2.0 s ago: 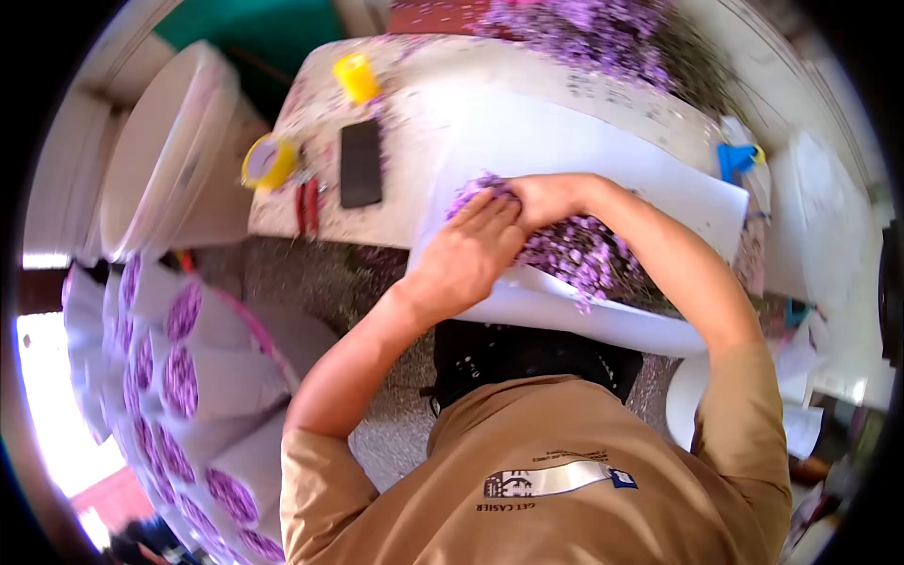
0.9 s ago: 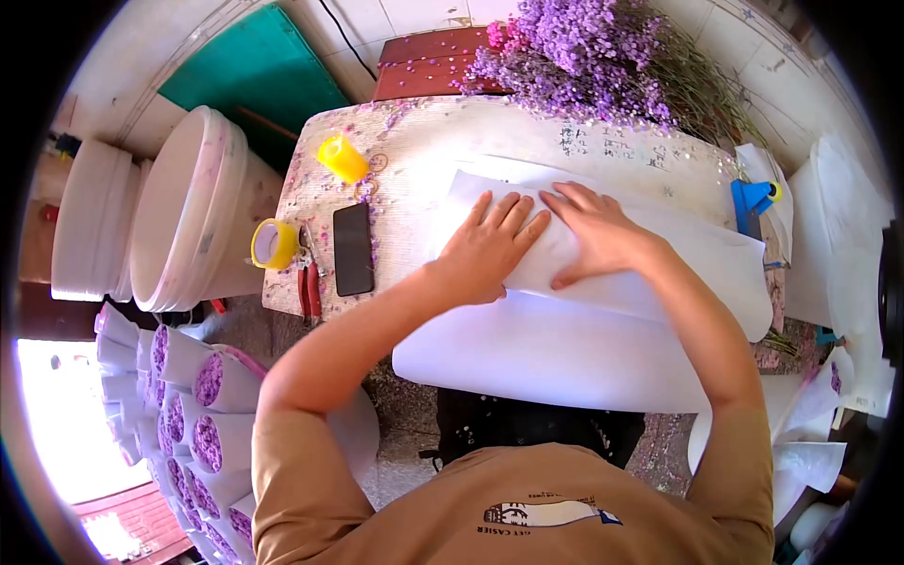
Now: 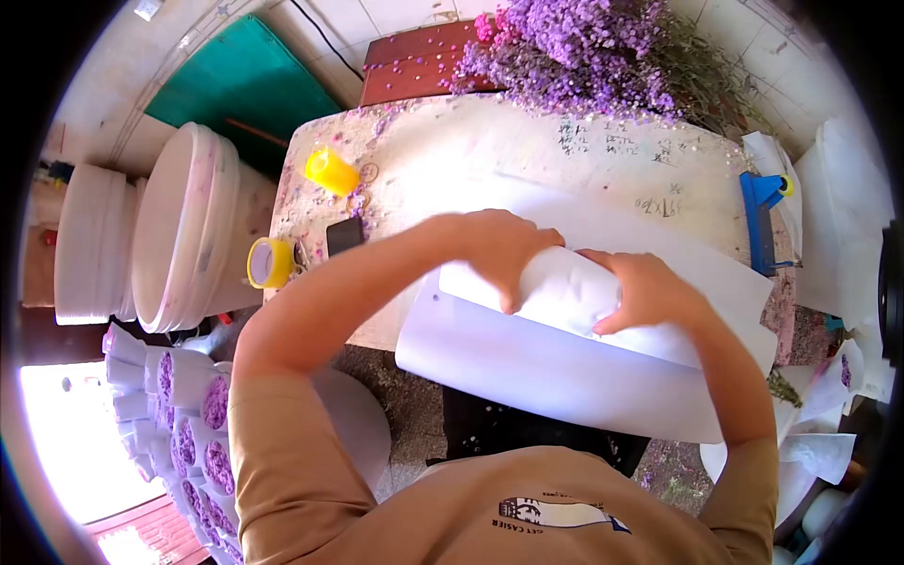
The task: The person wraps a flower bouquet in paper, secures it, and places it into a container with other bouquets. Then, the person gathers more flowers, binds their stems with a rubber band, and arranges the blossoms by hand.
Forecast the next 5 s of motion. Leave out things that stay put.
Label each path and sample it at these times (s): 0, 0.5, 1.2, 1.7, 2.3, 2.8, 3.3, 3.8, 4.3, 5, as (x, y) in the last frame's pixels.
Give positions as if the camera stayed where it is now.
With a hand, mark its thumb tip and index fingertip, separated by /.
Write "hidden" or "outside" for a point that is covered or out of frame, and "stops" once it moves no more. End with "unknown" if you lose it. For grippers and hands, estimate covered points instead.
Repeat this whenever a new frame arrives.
white wrapping paper sheet: (586, 290) (619, 293) (644, 276) (615, 305) (597, 352) (597, 357) (612, 375) (608, 344) (614, 342) (617, 336)
left hand: (507, 304)/(554, 247) (518, 317)/(561, 235) (519, 264)/(545, 208) (529, 300)/(558, 249) (561, 371)/(581, 317) (583, 385)/(590, 326) (591, 399)/(592, 337) (594, 391)/(589, 328) (589, 399)/(587, 338) (587, 393)/(578, 331)
right hand: (609, 325)/(586, 256) (624, 323)/(602, 284) (619, 294)/(607, 228) (627, 301)/(625, 264) (619, 378)/(622, 317) (608, 378)/(602, 294) (653, 421)/(677, 393) (703, 365)/(715, 331) (712, 359)/(720, 339) (714, 367)/(727, 339)

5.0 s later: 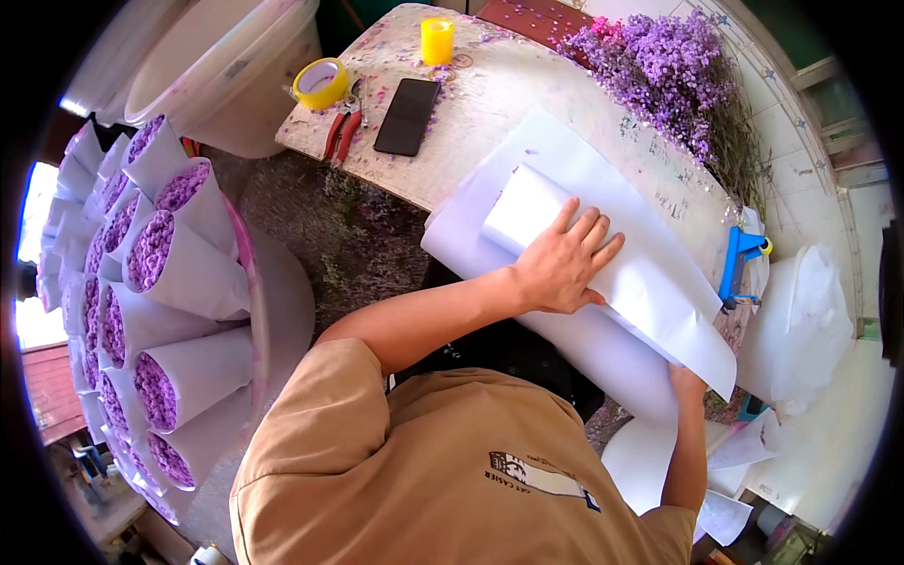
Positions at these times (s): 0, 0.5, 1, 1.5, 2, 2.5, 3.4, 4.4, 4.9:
white wrapping paper sheet: (621, 275) (622, 275) (620, 272) (620, 270) (631, 276) (666, 287) (636, 282) (667, 290) (666, 305)
left hand: (603, 297)/(620, 234) (600, 295)/(620, 232) (604, 292)/(623, 227) (608, 288)/(626, 224) (579, 290)/(628, 229) (581, 291)/(637, 235) (577, 286)/(631, 233) (624, 254)/(632, 225) (620, 254)/(629, 226)
right hand: (675, 352)/(691, 332) (668, 379)/(693, 355) (614, 304)/(632, 221) (620, 307)/(632, 226) (620, 308)/(635, 227) (769, 277)/(759, 290) (751, 305)/(740, 316) (766, 277)/(760, 285) (745, 306)/(739, 310)

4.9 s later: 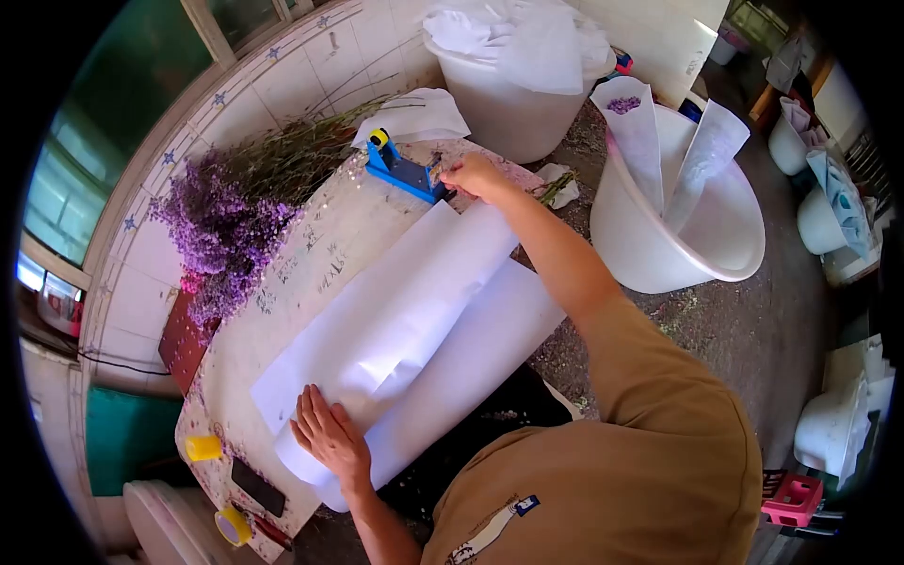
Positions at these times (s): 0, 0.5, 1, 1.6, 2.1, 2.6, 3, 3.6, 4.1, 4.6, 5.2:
white wrapping paper sheet: (403, 332) (360, 388) (355, 386) (349, 382) (335, 371) (359, 353) (358, 357) (386, 368) (342, 332) (344, 348) (368, 281)
left hand: (335, 406)/(315, 388) (295, 465)/(301, 460) (293, 462)/(298, 458) (355, 414)/(316, 388) (340, 388)/(324, 348) (364, 340)/(355, 307) (351, 353)/(350, 318) (472, 331)/(450, 284) (401, 275)/(425, 237) (426, 304)/(446, 261) (440, 233)/(437, 215)
right hand: (440, 176)/(448, 182) (313, 411)/(333, 415) (329, 461)/(330, 438) (408, 351)/(350, 324) (387, 337)/(335, 316) (447, 269)/(401, 248) (460, 255)/(433, 247) (485, 302)/(450, 268) (452, 240)/(420, 226) (460, 258)/(428, 235) (415, 132)/(419, 132)

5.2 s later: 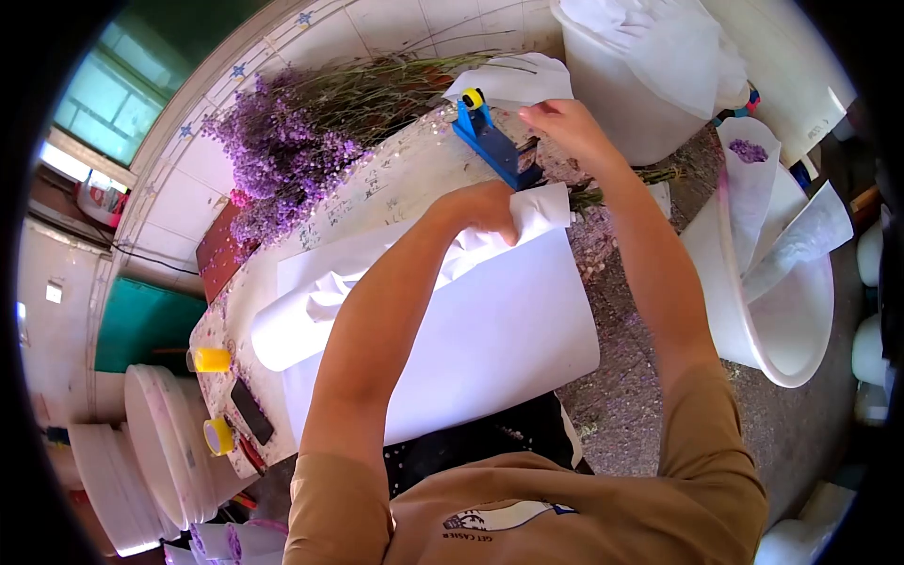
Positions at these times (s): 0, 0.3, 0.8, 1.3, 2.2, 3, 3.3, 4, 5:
purple flower bouquet: hidden hidden hidden hidden hidden hidden (436, 371) (520, 452) (487, 474)
white wrapping paper sheet: (417, 268) (426, 246) (442, 244) (408, 262) (386, 326) (332, 374) (479, 431) (540, 500) (537, 464)
left hand: (506, 246)/(512, 220) (505, 227)/(514, 204) (528, 222)/(545, 200) (524, 225)/(536, 201) (558, 284)/(562, 211) (306, 405)/(331, 366) (481, 492)/(449, 394) (479, 545)/(472, 443) (451, 502)/(447, 503)
right hand: (514, 127)/(520, 124) (561, 182)/(560, 167) (549, 224)/(545, 222) (527, 161)/(530, 167) (574, 287)/(574, 257) (402, 395)/(357, 336) (493, 477)/(502, 391) (538, 476)/(563, 411) (521, 479)/(529, 423)

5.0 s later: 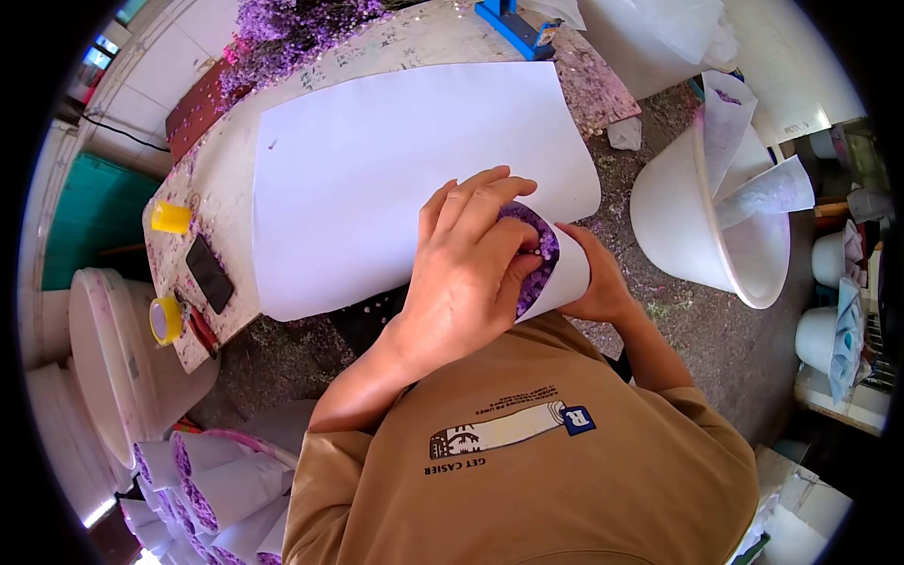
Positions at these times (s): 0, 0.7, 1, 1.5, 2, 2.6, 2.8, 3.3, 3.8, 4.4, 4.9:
purple flower bouquet: (534, 257) (531, 245) (527, 262) (505, 253) (510, 250) (508, 248) (512, 240) (499, 253) (510, 251) (514, 242) (515, 240)
white wrapping paper sheet: (565, 275) (557, 267) (555, 269) (556, 264) (555, 262) (554, 263) (553, 263) (552, 262) (553, 265) stops
left hand: (521, 259)/(528, 243) (512, 236)/(521, 227) (513, 247)/(524, 241) (464, 249)/(476, 231) (489, 248)/(496, 241) (492, 234)/(491, 231) (502, 238)/(500, 239) (457, 223)/(471, 228) (495, 228)/(494, 225) (490, 269)/(491, 257) (479, 254)/(483, 253)

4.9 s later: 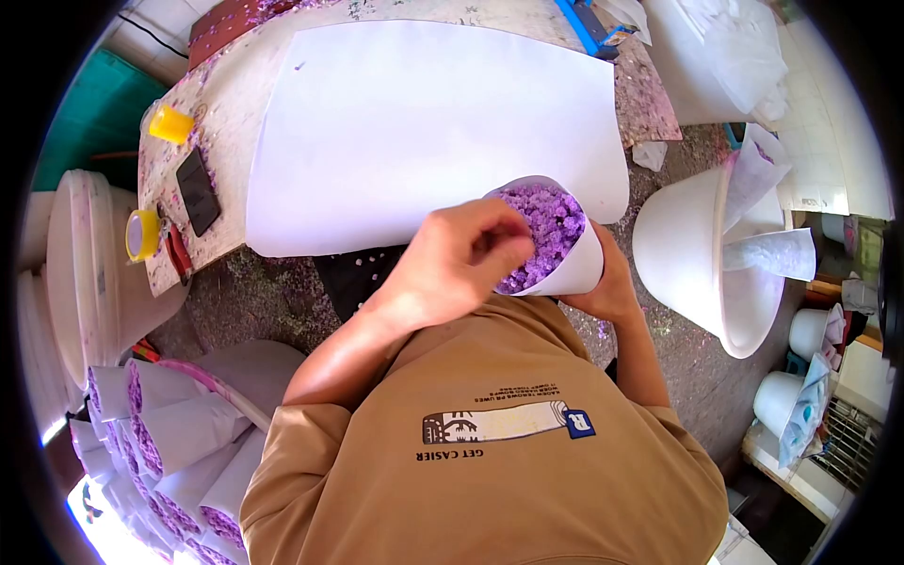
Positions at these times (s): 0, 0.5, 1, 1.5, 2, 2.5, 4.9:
purple flower bouquet: (547, 230) (549, 229) (558, 224) (522, 240) (523, 244) (597, 78) hidden
white wrapping paper sheet: (578, 267) (576, 267) (574, 266) (575, 269) (572, 266) (594, 181) hidden
left hand: (518, 237)/(521, 236) (535, 242)/(538, 233) (545, 230)/(543, 216) (417, 199)/(428, 217) (477, 203)/(477, 193) (339, 275)/(327, 253) unknown

